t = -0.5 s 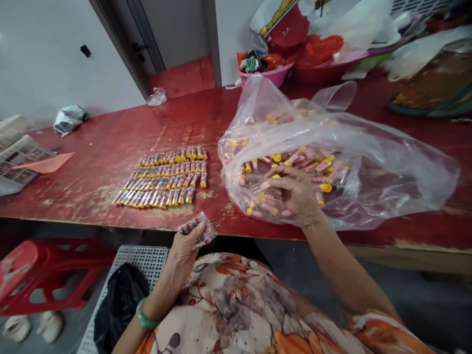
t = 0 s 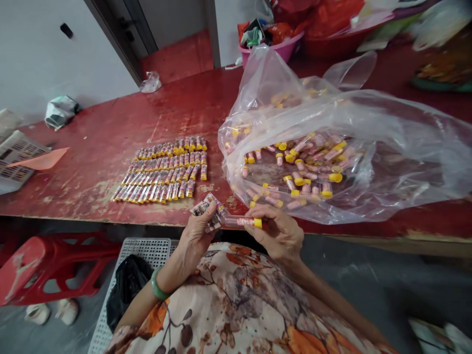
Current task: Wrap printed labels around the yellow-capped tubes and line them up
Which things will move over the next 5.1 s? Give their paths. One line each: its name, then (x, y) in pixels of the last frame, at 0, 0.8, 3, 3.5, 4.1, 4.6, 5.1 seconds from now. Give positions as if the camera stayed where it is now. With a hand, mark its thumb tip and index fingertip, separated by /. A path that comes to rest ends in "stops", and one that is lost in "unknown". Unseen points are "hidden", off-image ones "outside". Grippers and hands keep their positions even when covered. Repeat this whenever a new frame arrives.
stack of printed label sleeves: (208, 210) (192, 204) (181, 184) (191, 193) (196, 199) (192, 196) (193, 194)
yellow-capped tube: (243, 222) (202, 198) hidden hidden hidden hidden hidden
yellow-capped tube: hidden hidden (281, 165) (227, 198) (216, 219) (219, 206) (222, 207)
left hand: (218, 200)/(217, 202) (205, 202)/(205, 200) (188, 178)/(190, 178) (201, 192)/(200, 191) (206, 196)/(208, 194) (200, 194)/(199, 189) (201, 191)/(198, 188)
right hand: (248, 226)/(252, 219) (212, 207)/(206, 198) (277, 160)/(273, 154) (229, 192)/(226, 185) (213, 206)/(214, 212) (223, 201)/(221, 201) (228, 213)/(227, 203)

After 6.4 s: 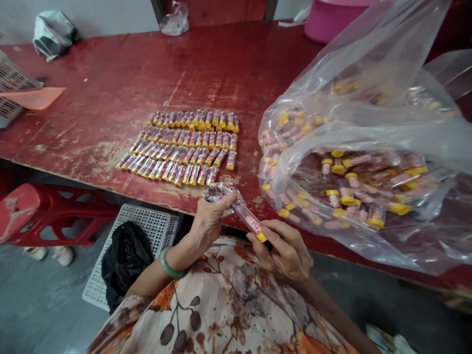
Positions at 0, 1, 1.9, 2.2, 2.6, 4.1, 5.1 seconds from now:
stack of printed label sleeves: (218, 195) (216, 200) (215, 201) (216, 203) (229, 210) (221, 210) (220, 210)
yellow-capped tube: (250, 220) (252, 217) (248, 218) (253, 222) (250, 235) (271, 235) (259, 233)
left hand: (238, 193)/(230, 192) (235, 199)/(229, 197) (237, 206)/(232, 202) (234, 202)/(233, 203) (246, 214)/(239, 216) (239, 201)/(232, 207) (242, 207)/(236, 212)
right hand: (253, 233)/(260, 228) (257, 227)/(264, 221) (250, 230)/(253, 229) (262, 231)/(267, 226) (252, 220)/(253, 223) (270, 243)/(284, 238) (262, 245)/(266, 243)

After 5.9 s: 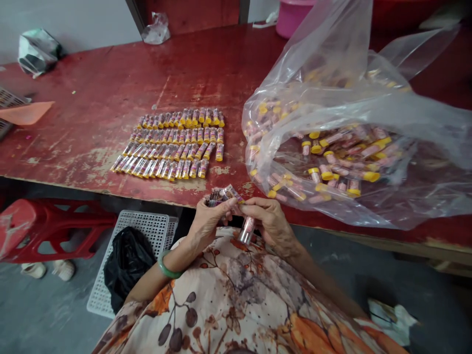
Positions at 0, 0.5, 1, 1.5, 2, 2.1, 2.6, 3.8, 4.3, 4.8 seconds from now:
stack of printed label sleeves: (219, 198) (213, 194) (211, 197) (207, 198) (209, 200) (212, 202) (209, 200) (195, 181) (179, 149) (166, 124)
yellow-capped tube: (248, 228) (259, 223) (261, 212) (249, 211) (233, 205) (233, 205) (229, 202) (211, 179) hidden hidden
left hand: (236, 199)/(230, 204) (226, 191)/(222, 199) (226, 192)/(222, 198) (224, 194)/(220, 201) (229, 202)/(224, 207) (231, 205)/(226, 210) (229, 203)/(223, 212) (211, 177)/(208, 182) unknown
right hand: (240, 209)/(239, 210) (264, 204)/(259, 206) (266, 219)/(270, 211) (252, 222)/(258, 215) (243, 224)/(242, 210) (240, 221)/(242, 208) (236, 217)/(235, 206) (236, 208)/(230, 207) (248, 206)/(243, 204) (324, 139)/(315, 143)

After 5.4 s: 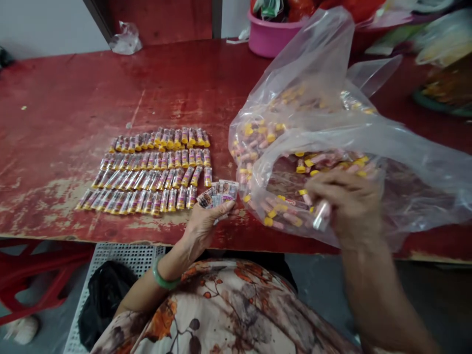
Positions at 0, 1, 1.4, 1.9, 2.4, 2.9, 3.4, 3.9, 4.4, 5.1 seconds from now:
stack of printed label sleeves: (218, 196) (213, 206) (203, 206) (201, 209) (199, 212) (204, 217) (205, 220) (208, 223) (205, 221) hidden
yellow-capped tube: (322, 213) (257, 215) (249, 219) (240, 223) (226, 219) (224, 214) (225, 214) (227, 216) (225, 213) hidden
left hand: (235, 203)/(228, 200) (227, 206)/(221, 202) (217, 205)/(210, 200) (217, 209)/(213, 206) (219, 215)/(215, 210) (225, 223)/(224, 213) (227, 226)/(226, 217) (230, 230)/(228, 217) (228, 226)/(228, 216) unknown
right hand: (305, 182)/(305, 188) (257, 215)/(253, 214) (247, 221)/(245, 214) (238, 227)/(239, 216) (221, 224)/(226, 219) (234, 229)/(229, 219) (236, 229)/(230, 224) (237, 232)/(231, 226) (235, 232)/(229, 224) (249, 233)/(244, 233)

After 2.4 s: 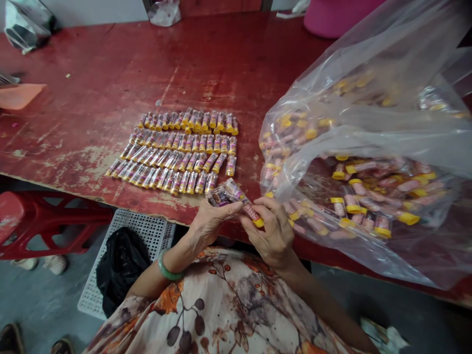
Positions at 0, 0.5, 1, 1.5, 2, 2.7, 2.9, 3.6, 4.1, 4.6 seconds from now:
stack of printed label sleeves: (221, 196) (225, 202) (226, 205) (228, 208) (227, 206) hidden hidden (232, 183) (254, 196) (255, 198)
yellow-capped tube: hidden hidden hidden hidden hidden hidden hidden (377, 196) (285, 228) (287, 228)
left hand: (242, 202)/(236, 198) (248, 211)/(246, 202) (250, 215)/(248, 207) (252, 219)/(250, 207) (251, 215)/(251, 206) unknown
right hand: (242, 213)/(249, 208) (256, 220)/(255, 208) (258, 219)/(253, 213) (258, 223)/(255, 215) (255, 223)/(252, 214) (269, 227)/(264, 225) (303, 221)/(296, 218) (351, 186)/(359, 174) (276, 204)/(272, 214) unknown

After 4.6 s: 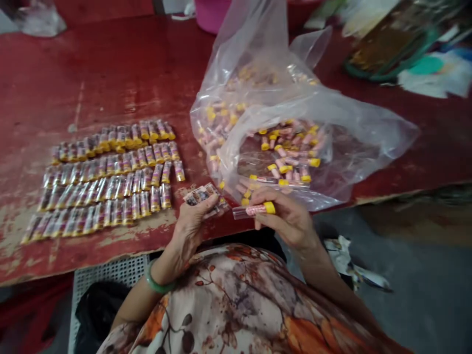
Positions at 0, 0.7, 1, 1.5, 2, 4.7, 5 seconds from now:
stack of printed label sleeves: (204, 200) (198, 207) (195, 209) (187, 209) (191, 216) (129, 164) (198, 193)
yellow-capped tube: (238, 215) (238, 217) (235, 218) (213, 215) (212, 210) hidden hidden
yellow-capped tube: hidden hidden hidden hidden hidden (276, 167) (262, 221)
left hand: (220, 195)/(211, 193) (208, 196)/(204, 197) (208, 200)/(205, 200) (201, 201)/(202, 197) (211, 209)/(211, 205) (166, 149)/(171, 150) (220, 191)/(214, 186)

